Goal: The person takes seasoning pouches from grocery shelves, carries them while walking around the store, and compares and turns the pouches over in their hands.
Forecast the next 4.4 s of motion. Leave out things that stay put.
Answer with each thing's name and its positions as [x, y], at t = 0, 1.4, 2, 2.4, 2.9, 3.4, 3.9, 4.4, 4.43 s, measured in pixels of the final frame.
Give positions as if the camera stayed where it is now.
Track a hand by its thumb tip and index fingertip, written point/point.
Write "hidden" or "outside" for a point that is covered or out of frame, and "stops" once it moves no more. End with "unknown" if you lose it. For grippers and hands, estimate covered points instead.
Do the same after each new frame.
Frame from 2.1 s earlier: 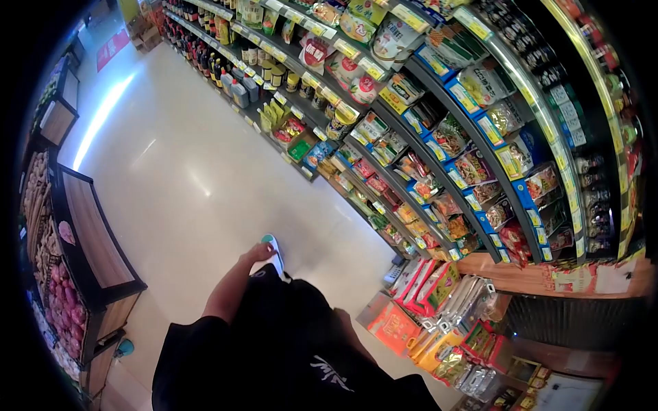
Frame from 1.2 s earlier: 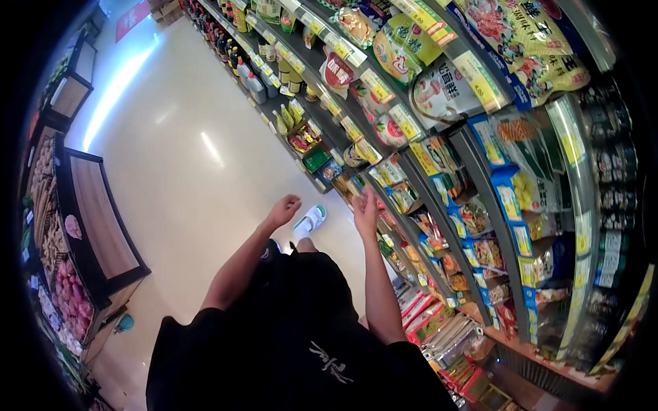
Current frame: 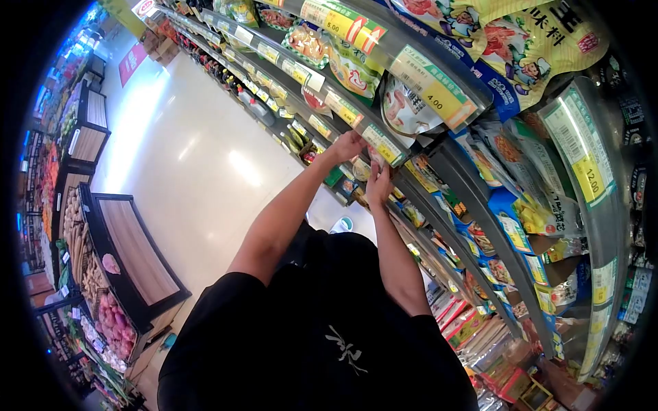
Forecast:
white 99 MSG spouted pouch: [374, 156] [279, 190] [245, 241] [238, 302] [233, 367] [237, 406] outside outside outside
left hand: [367, 142]/[371, 139] [255, 188]/[266, 188] [221, 227]/[238, 224] [209, 285]/[222, 282] [222, 357]/[217, 356] [218, 402]/[224, 396] outside outside outside
right hand: [372, 163]/[382, 162] [270, 221]/[268, 214] [248, 260]/[255, 250] [246, 327]/[249, 308] [212, 376]/[217, 369] outside/[224, 407] outside outside outside

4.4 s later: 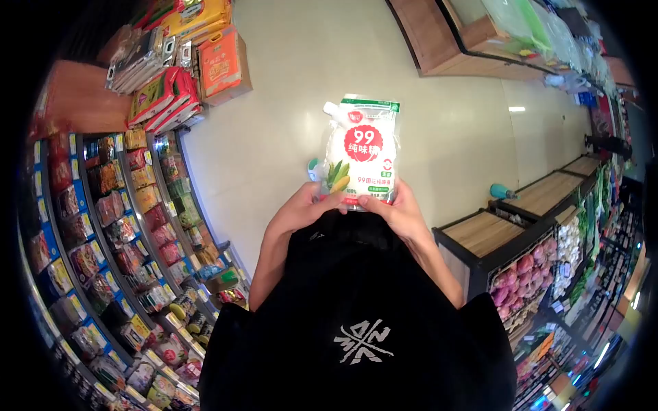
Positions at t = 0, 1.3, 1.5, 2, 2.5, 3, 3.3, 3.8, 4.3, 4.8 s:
white 99 MSG spouted pouch: [362, 153] [500, 163] [528, 155] [559, 152] [554, 103] [522, 27] [510, 7] outside [531, 5] [528, 6]
left hand: [345, 200]/[350, 197] [483, 168]/[479, 165] [521, 150]/[515, 150] [563, 157]/[542, 151] [551, 95]/[547, 98] [511, 20]/[508, 25] [500, 2]/[495, 3] outside [530, 2]/[528, 2] [529, 3]/[526, 4]
right hand: [365, 200]/[367, 179] [511, 169]/[504, 160] [537, 163]/[529, 155] [569, 161]/[561, 155] [565, 113]/[556, 108] [536, 32]/[533, 32] [527, 13]/[522, 12] [522, 3]/[518, 2] [539, 15]/[535, 14] [528, 7]/[527, 7]

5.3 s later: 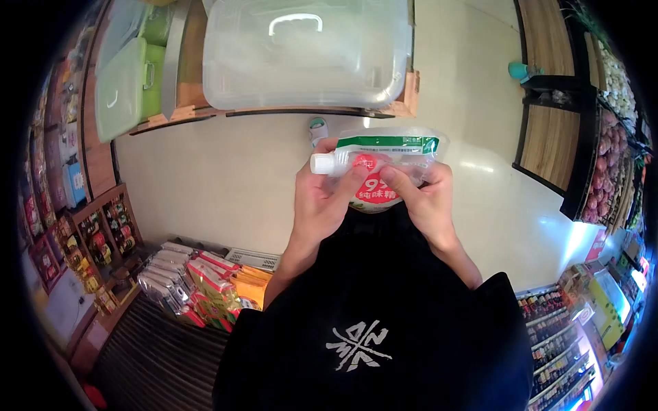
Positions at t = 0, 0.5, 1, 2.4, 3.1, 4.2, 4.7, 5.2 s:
white 99 MSG spouted pouch: [380, 175] [281, 106] [196, 85] [273, 125] [280, 144] [279, 72] [256, 80] [256, 100]
left hand: [363, 167]/[360, 150] [249, 98]/[251, 82] [129, 80]/[143, 40] [262, 134]/[278, 138] [278, 134]/[287, 137] [252, 84]/[259, 55] [240, 92]/[248, 78] [254, 105]/[252, 73]
right hand: [384, 171]/[379, 161] [288, 136]/[307, 99] [232, 143]/[258, 104] [277, 141]/[281, 138] [293, 131]/[293, 140] [286, 85]/[297, 64] [262, 89]/[271, 71] [263, 107]/[270, 95]

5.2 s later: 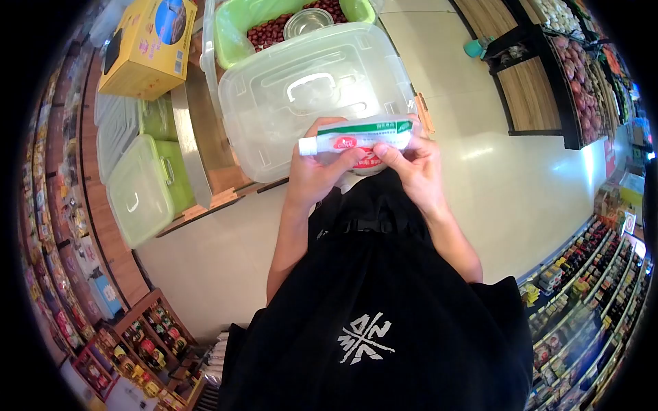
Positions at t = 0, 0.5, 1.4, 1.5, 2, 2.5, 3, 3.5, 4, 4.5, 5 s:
white 99 MSG spouted pouch: [364, 147] [352, 137] [360, 84] [360, 84] [366, 80] [389, 95] [366, 100] [366, 100] [366, 100] [366, 100] hidden
left hand: [362, 151]/[347, 126] [351, 136]/[342, 122] [345, 112]/[324, 91] [349, 121]/[338, 103] [373, 130]/[367, 106] [403, 124]/[385, 98] [452, 180]/[446, 160] [508, 274]/[513, 261] [519, 295]/[527, 283] [519, 321]/[516, 316] [539, 323]/[537, 319]
right hand: [375, 150]/[376, 140] [368, 166]/[365, 145] [385, 119]/[406, 107] [390, 128]/[408, 114] [390, 183]/[401, 171] [445, 219]/[449, 206] [490, 257]/[491, 246] [508, 293]/[508, 286] [507, 307]/[508, 302] [513, 319]/[514, 316] [528, 332]/[528, 330]

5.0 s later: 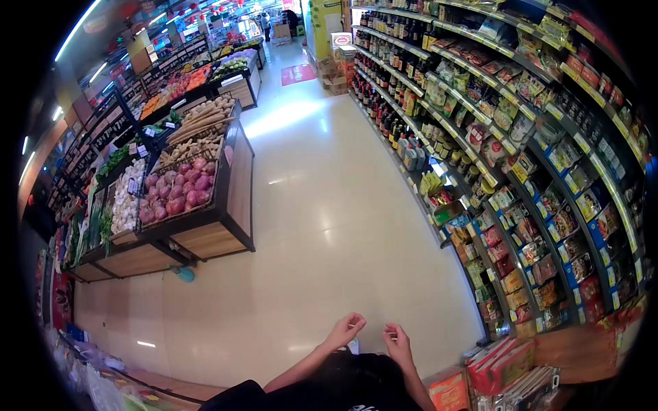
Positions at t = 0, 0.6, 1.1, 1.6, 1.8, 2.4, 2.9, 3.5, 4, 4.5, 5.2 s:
white 99 MSG spouted pouch: [492, 151] [492, 151] [492, 151] [492, 151] [492, 151] [492, 151] [492, 151] [492, 154] [487, 170] [480, 150] [483, 132]
left hand: [364, 322]/[363, 321] [430, 248]/[427, 249] [452, 211]/[449, 213] [444, 170]/[443, 174] [431, 157]/[431, 162] [429, 152]/[426, 158] [462, 147]/[462, 149] [489, 145]/[487, 146] [482, 141]/[478, 144] [472, 144]/[470, 153] [472, 130]/[471, 133]
right hand: [385, 333]/[388, 326] [442, 265]/[444, 262] [462, 227]/[462, 226] [456, 196]/[457, 198] [447, 182]/[450, 183] [435, 180]/[439, 181] [484, 160]/[486, 162] [495, 152]/[499, 159] [495, 173]/[496, 176] [487, 155]/[485, 156] [481, 130]/[483, 132]

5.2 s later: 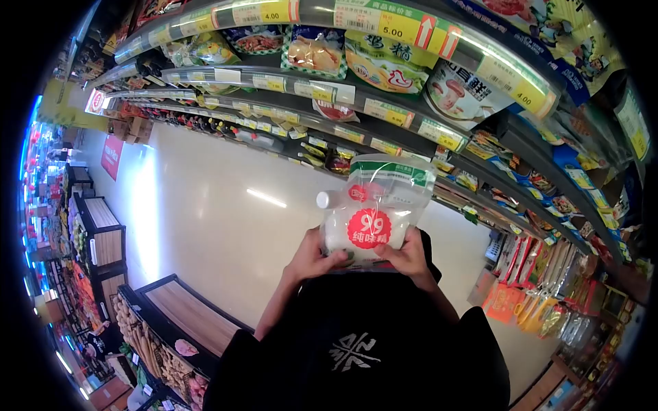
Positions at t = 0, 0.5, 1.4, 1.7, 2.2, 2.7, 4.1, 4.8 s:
white 99 MSG spouted pouch: [372, 217] [335, 254] [227, 367] [213, 376] [243, 370] [241, 364] [196, 341] [211, 376]
left hand: [347, 251]/[346, 227] [319, 261]/[321, 248] [238, 377]/[224, 354] [250, 391]/[224, 369] [282, 389]/[248, 363] [271, 374]/[272, 360] [221, 362]/[211, 334] [239, 387]/[217, 364]
right hand: [373, 245]/[375, 224] [335, 271]/[336, 238] [265, 375]/[255, 352] [253, 391]/[241, 366] [277, 374]/[258, 349] [295, 373]/[263, 339] [230, 365]/[221, 348] [251, 383]/[240, 367]

